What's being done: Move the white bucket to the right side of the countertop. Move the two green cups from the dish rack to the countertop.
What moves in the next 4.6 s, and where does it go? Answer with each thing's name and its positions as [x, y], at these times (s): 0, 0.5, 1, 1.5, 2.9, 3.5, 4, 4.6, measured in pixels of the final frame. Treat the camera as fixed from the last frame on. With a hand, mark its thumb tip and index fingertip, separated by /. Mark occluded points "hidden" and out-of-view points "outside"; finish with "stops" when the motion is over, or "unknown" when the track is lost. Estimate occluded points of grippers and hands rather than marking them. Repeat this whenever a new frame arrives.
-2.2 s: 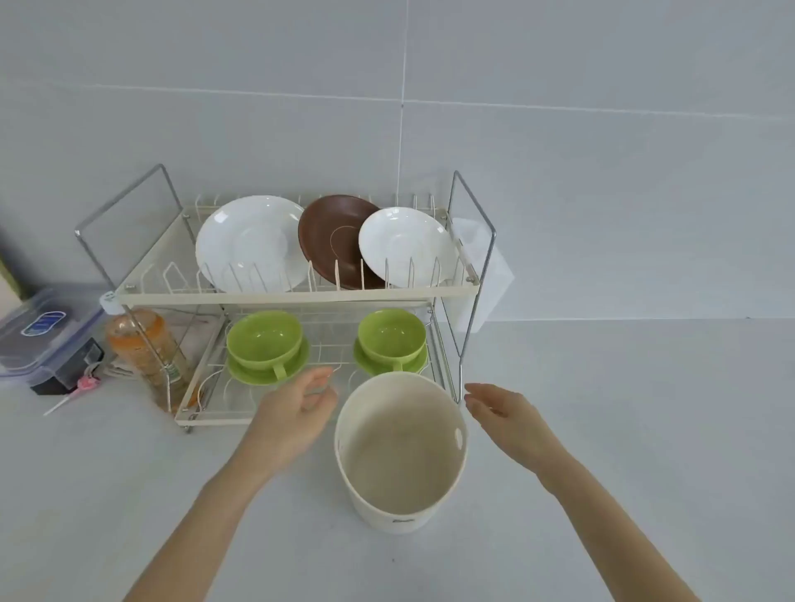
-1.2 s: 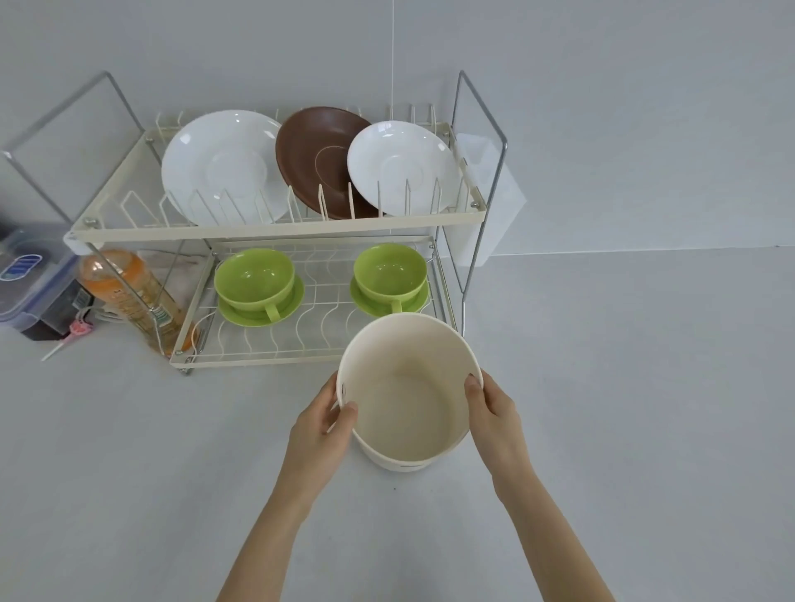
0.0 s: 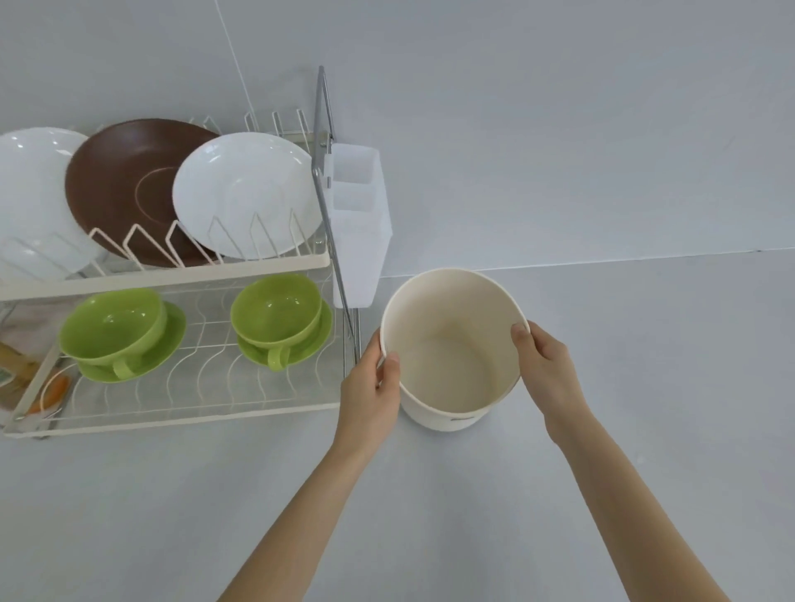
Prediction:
white plastic bucket: [453, 348] [450, 326] stops
green cup: [276, 312] [276, 312] [276, 312] [276, 312] [250, 324] [253, 451] [279, 475] [286, 468]
green saucer: [286, 348] [286, 348] [286, 348] [286, 348] [266, 366] [271, 499] [296, 519] [299, 503]
left hand: [392, 354]/[402, 329] [399, 331]/[406, 309] [390, 353]/[380, 323] [291, 400]/[283, 356] [217, 337]/[223, 343] [196, 485]/[215, 459] [235, 505]/[238, 496] [217, 486]/[220, 451]
right hand: [517, 325]/[494, 343] [507, 307]/[493, 326] [494, 337]/[512, 296] [383, 390]/[390, 347] [286, 341]/[292, 359] [298, 479]/[308, 486] [322, 496]/[331, 510] [311, 475]/[343, 440]

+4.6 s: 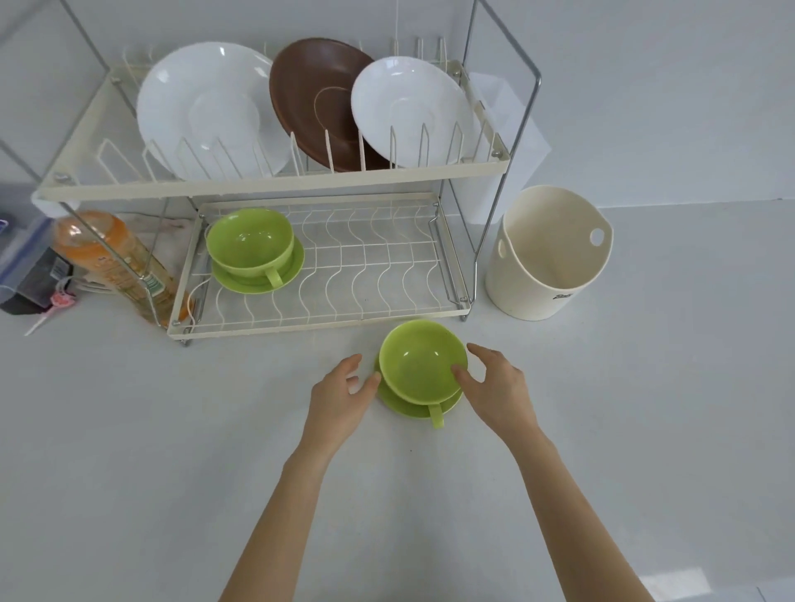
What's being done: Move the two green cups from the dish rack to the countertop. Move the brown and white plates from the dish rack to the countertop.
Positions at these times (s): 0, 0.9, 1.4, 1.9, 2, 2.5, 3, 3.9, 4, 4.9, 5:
green cup: [250, 242] [250, 242] [254, 250] [265, 288] [271, 316] [301, 376] [311, 376] [302, 366] stops
green saucer: [258, 274] [258, 274] [256, 285] [264, 336] [268, 366] [296, 424] [303, 421] [310, 415] stops
left hand: [376, 370]/[361, 349] [222, 251]/[206, 244] [222, 254]/[207, 252] [221, 311]/[225, 301] [223, 336]/[228, 323] [256, 393]/[255, 378] [270, 392]/[267, 380] [273, 168]/[278, 132] [281, 110]/[286, 67] [289, 91]/[275, 108] [290, 90]/[280, 109]
right hand: [454, 360]/[468, 338] [283, 247]/[300, 251] [285, 253]/[292, 262] [301, 301]/[308, 318] [306, 324]/[317, 342] [333, 385]/[339, 392] [334, 383]/[340, 392] [384, 205]/[373, 158] [400, 147]/[388, 95] [415, 68]/[404, 60] [418, 66]/[404, 66]

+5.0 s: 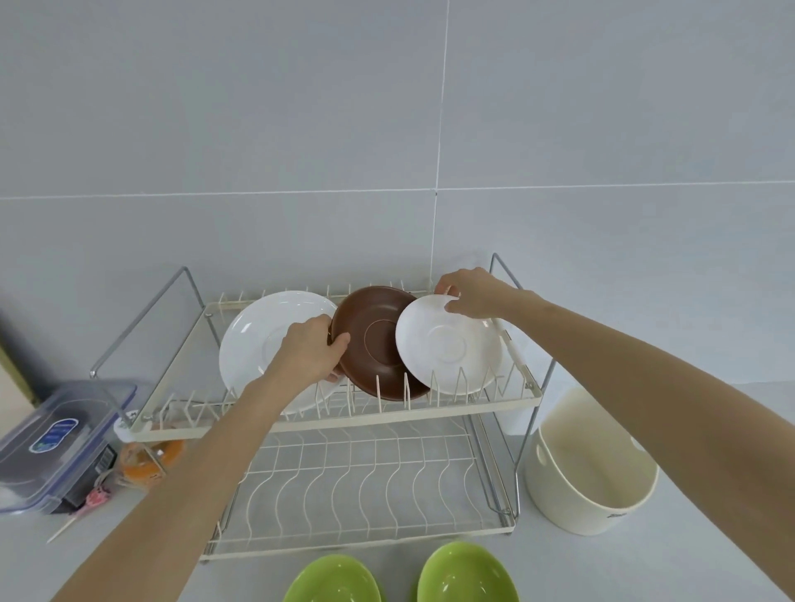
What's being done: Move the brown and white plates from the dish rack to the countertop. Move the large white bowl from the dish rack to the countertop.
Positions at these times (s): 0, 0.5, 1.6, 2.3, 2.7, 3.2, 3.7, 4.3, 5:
brown plate: [379, 341] [359, 325] outside outside outside outside outside stops
small white plate: [448, 344] [434, 305] outside outside outside outside stops
left hand: [346, 329]/[335, 338] [312, 296]/[321, 304] outside outside outside outside outside/[295, 586] [212, 363]/[220, 323] [230, 347]/[240, 339]
right hand: [449, 301]/[437, 296] [474, 258]/[457, 252] outside outside outside outside outside/[493, 559] [362, 359]/[358, 328] [361, 350]/[344, 348]

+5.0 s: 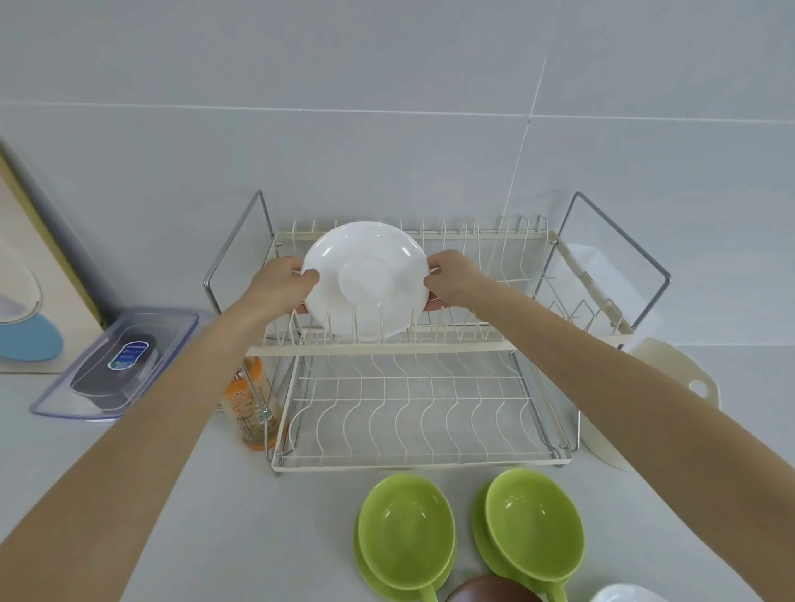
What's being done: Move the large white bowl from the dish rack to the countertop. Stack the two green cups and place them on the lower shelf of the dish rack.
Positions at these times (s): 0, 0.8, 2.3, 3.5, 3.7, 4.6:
green cup: [534, 524] [534, 524] [534, 524] [534, 524] [540, 522] [726, 532]
green cup: [406, 531] [406, 531] [406, 531] [406, 531] [408, 531] [615, 524]
large white shallow bowl: [365, 281] [364, 380] outside outside stops
left hand: [312, 274]/[315, 268] [261, 383]/[274, 335] outside [434, 592]/outside [428, 580]/outside [618, 580]/outside
right hand: [438, 285]/[417, 284] [470, 381]/[435, 350] outside [553, 592]/outside [560, 572]/outside [760, 587]/outside

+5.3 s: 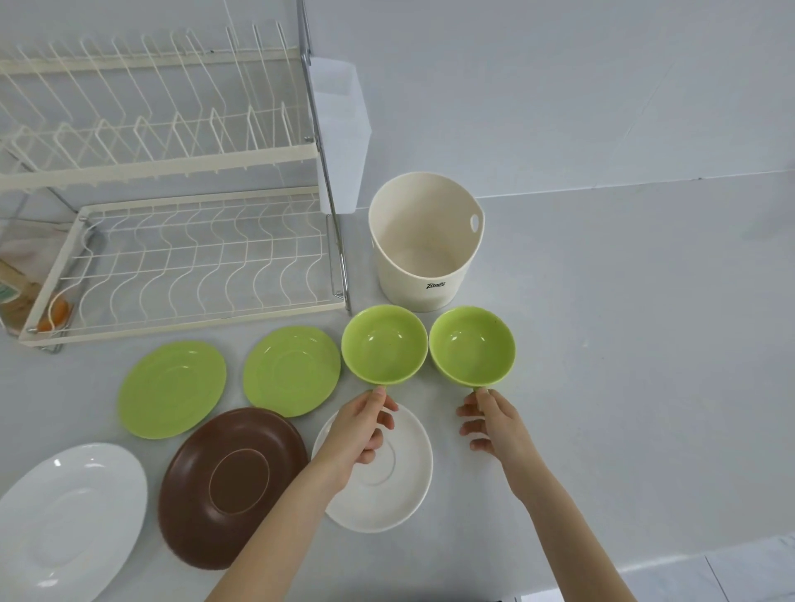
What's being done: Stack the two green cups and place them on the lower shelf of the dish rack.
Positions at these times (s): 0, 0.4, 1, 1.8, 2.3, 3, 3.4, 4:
green cup: [472, 346] [471, 337] [383, 335] [381, 337] [383, 335] [302, 319] [177, 296] [93, 249]
green cup: [385, 345] [384, 340] [378, 372] [380, 375] [381, 375] [301, 364] [180, 343] [101, 291]
left hand: [382, 388]/[394, 411] [385, 383]/[401, 405] [394, 387]/[407, 405] [352, 337]/[357, 339] [351, 342]/[354, 335] [255, 332]/[264, 317] [123, 307]/[141, 295] [45, 259]/[58, 251]
right hand: [479, 391]/[465, 407] [478, 381]/[470, 397] [408, 368]/[397, 393] [423, 328]/[409, 335] [417, 326]/[401, 334] [332, 307]/[315, 314] [205, 281]/[191, 289] [127, 233]/[125, 237]

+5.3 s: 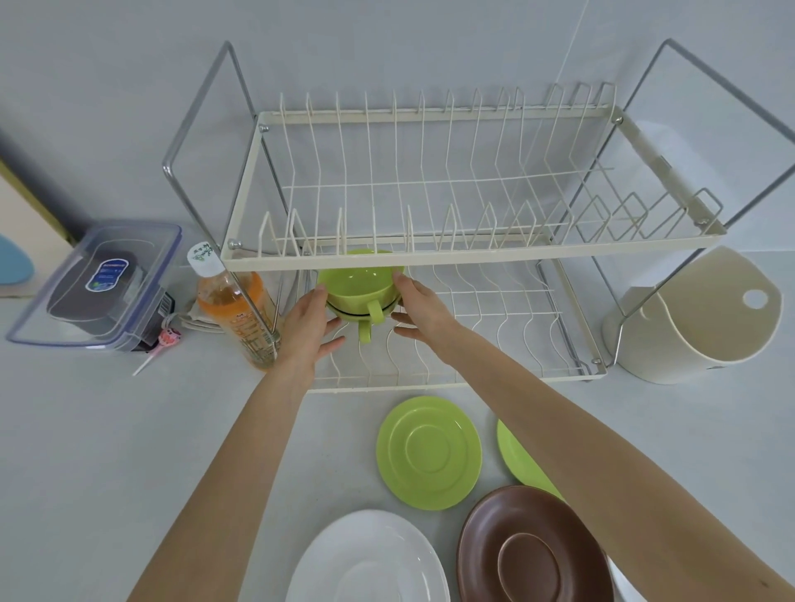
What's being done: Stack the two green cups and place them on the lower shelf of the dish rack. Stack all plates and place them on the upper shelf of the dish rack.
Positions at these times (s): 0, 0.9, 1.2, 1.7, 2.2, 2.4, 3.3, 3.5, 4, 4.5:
brown plate: [532, 556] [532, 556] [532, 556] [533, 578] [571, 569] [581, 556] [500, 596] [506, 592] [525, 581] [528, 581]
small white plate: [625, 586] [625, 586] [625, 586] [625, 586] [625, 586] [625, 586] [625, 586] [625, 586] [625, 586] [683, 576]
large white shallow bowl: [368, 568] [368, 568] [368, 568] outside outside [453, 599] outside outside outside outside
left hand: [321, 286]/[323, 286] [410, 432]/[392, 394] [385, 507]/[371, 457] [364, 517]/[359, 504] [368, 535]/[365, 530] [394, 544]/[393, 537] [428, 552]/[433, 551] [437, 554]/[439, 543] [454, 551]/[457, 536] [457, 551]/[461, 538]
right hand: [395, 272]/[387, 284] [499, 433]/[485, 397] [547, 506]/[534, 473] [563, 514]/[551, 487] [604, 503]/[582, 472] [619, 499]/[597, 467] [540, 528]/[525, 499] [545, 524]/[529, 496] [633, 506]/[620, 467] [653, 494]/[635, 483]

